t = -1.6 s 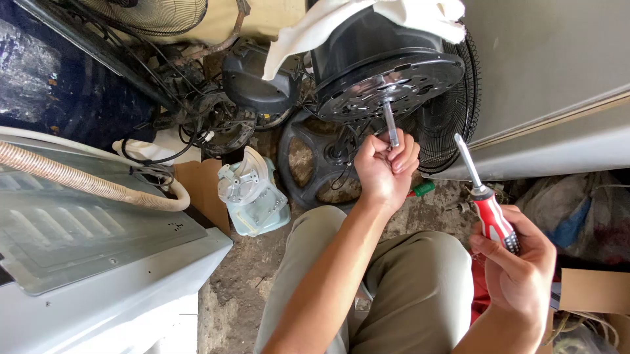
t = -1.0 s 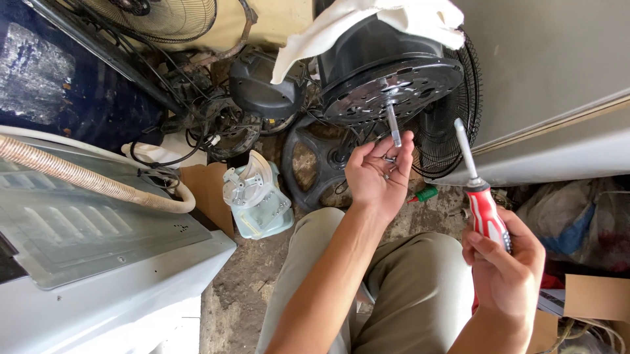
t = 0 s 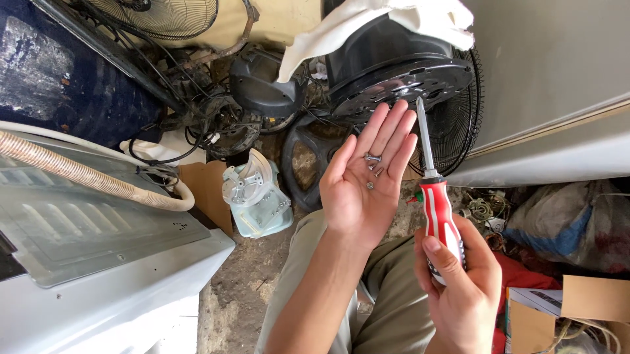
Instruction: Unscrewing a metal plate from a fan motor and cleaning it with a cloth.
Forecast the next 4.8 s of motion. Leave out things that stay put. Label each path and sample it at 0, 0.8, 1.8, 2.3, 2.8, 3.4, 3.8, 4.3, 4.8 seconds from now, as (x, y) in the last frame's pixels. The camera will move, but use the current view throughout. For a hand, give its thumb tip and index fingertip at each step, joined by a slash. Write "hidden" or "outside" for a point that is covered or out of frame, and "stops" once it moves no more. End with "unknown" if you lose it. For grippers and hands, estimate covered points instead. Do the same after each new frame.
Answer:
red and white handled screwdriver: (435, 197) (423, 188) (426, 191) (423, 185) (419, 182) (420, 188) (421, 179) (419, 187) (432, 185)
left hand: (354, 136)/(388, 109) (346, 133)/(388, 107) (347, 129)/(395, 105) (349, 129)/(393, 104) (408, 148)/(405, 113) (415, 156)/(416, 127) (409, 150)/(415, 128) (411, 152)/(420, 130) (419, 152)/(423, 130)
right hand: (432, 238)/(429, 224) (421, 223)/(413, 216) (425, 230)/(425, 217) (407, 222)/(434, 201) (404, 220)/(433, 193) (443, 226)/(400, 220) (402, 219)/(426, 203) (443, 237)/(415, 215) (424, 218)/(459, 209)

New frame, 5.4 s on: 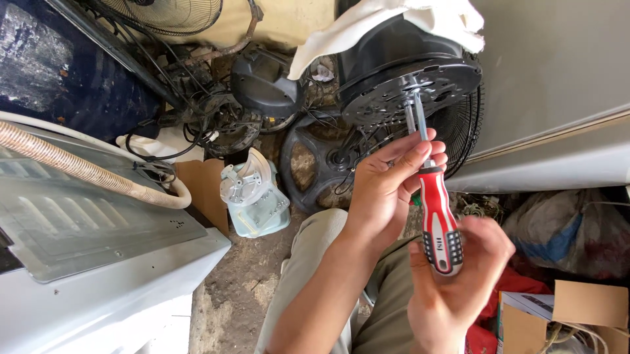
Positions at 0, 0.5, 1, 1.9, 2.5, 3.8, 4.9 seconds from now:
handful of small silver screws: hidden (389, 174) (376, 161) (390, 133) (391, 134) (390, 125) (393, 125)
left hand: (426, 148)/(432, 133) (401, 137)/(420, 140) (374, 124)/(407, 115) (388, 88)/(431, 87) (389, 91)/(432, 90) (425, 120)/(429, 91) (428, 125)/(433, 91)
right hand: (415, 243)/(467, 224) (424, 234)/(458, 211) (432, 233)/(454, 213) (425, 232)/(462, 215) (423, 217)/(471, 221) (458, 243)/(433, 204) (420, 231)/(438, 201)

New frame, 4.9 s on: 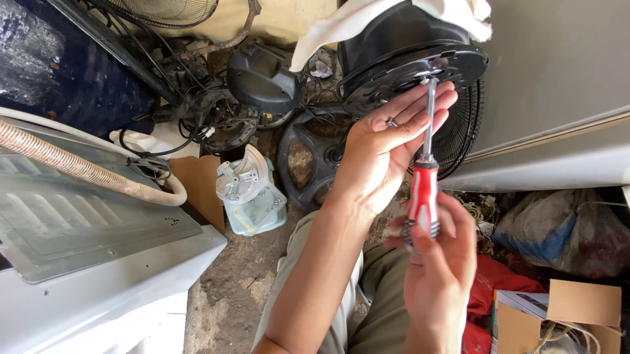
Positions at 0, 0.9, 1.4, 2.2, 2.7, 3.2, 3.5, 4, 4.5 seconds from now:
red and white handled screwdriver: (424, 180) (434, 185) (437, 185) (440, 185) (443, 186) (440, 185) (449, 182) (438, 181) (433, 185)
right hand: (419, 230)/(437, 200) (433, 232)/(448, 206) (436, 233)/(451, 207) (439, 234)/(455, 209) (440, 234)/(458, 210) (437, 232)/(457, 209) (442, 217)/(457, 208) (419, 232)/(487, 222) (448, 249)/(437, 211)

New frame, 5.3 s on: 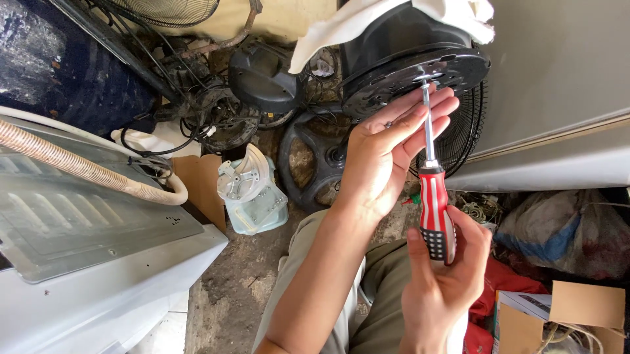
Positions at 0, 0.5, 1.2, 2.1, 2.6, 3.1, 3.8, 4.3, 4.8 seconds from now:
red and white handled screwdriver: (433, 187) (432, 187) (422, 189) (431, 206) (433, 207) (439, 208) (439, 206) (435, 197) (439, 193)
left hand: (425, 111)/(438, 92) (422, 91)/(437, 88) (418, 86)/(434, 83) (420, 87)/(437, 82) (425, 84)/(436, 82) (413, 82)/(435, 78) (415, 75)/(432, 76) (416, 83)/(438, 76) (416, 82)/(439, 74)
right hand: (412, 230)/(452, 211) (410, 227)/(443, 215) (402, 230)/(439, 215) (410, 239)/(448, 231) (414, 241)/(450, 231) (419, 243)/(458, 235) (422, 242)/(460, 234) (421, 236)/(456, 219) (426, 230)/(459, 217)

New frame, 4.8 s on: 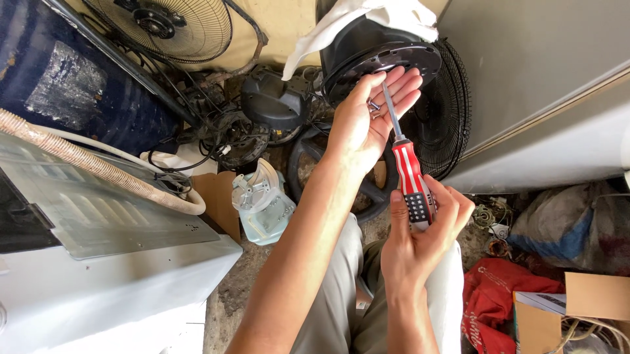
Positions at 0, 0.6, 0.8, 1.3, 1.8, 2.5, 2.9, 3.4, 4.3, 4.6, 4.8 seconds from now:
red and white handled screwdriver: (408, 160) (410, 158) (408, 159) (407, 153) (410, 152) (391, 161) (401, 156) (396, 162) (403, 166) (410, 178) (425, 184)
left hand: (383, 75)/(405, 69) (385, 76)/(407, 71) (384, 76)/(405, 72) (382, 72)/(403, 68) (379, 76)/(401, 69) (386, 76)/(406, 73) (382, 78)/(404, 71) (384, 82)/(405, 74) (386, 81)/(401, 73) (383, 82)/(395, 81) (375, 96)/(383, 92)
right hand: (399, 192)/(426, 179) (398, 194)/(429, 180) (397, 194)/(427, 181) (404, 193)/(442, 177) (415, 202)/(445, 179) (406, 185)/(417, 177) (387, 183)/(423, 181) (387, 189)/(411, 182) (391, 189)/(421, 177) (400, 203)/(428, 190) (415, 215)/(438, 201)

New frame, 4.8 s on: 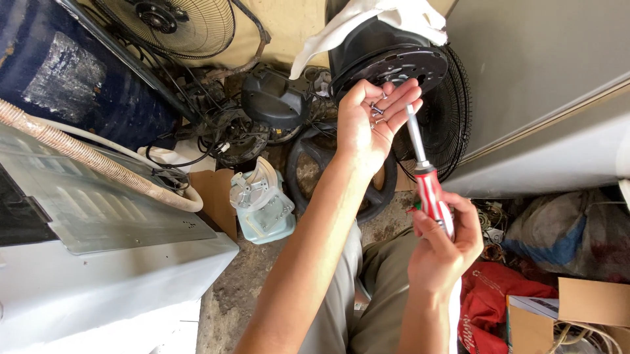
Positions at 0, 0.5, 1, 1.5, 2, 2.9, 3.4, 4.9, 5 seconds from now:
red and white handled screwdriver: (428, 185) (445, 187) (471, 88) (480, 111) (489, 126) (434, 189) (407, 185) (415, 185) (422, 195)
round black perforated metal plate: (392, 78) (392, 78) (394, 82) (388, 94) (390, 102) (344, 188) (313, 184) (320, 171) (311, 177)
left hand: (381, 95)/(390, 92) (380, 88)/(376, 98) (379, 90)/(365, 103) (330, 97)/(330, 134) (336, 101)/(340, 141) (266, 212)/(266, 213) (270, 216)/(272, 215) (312, 174)/(317, 180) (292, 172)/(298, 177)
right hand: (418, 216)/(441, 201) (438, 222)/(452, 206) (421, 94)/(445, 104) (428, 104)/(452, 122) (432, 120)/(459, 134) (392, 191)/(415, 198) (368, 192)/(389, 197) (376, 185)/(393, 194) (390, 196)/(398, 199)

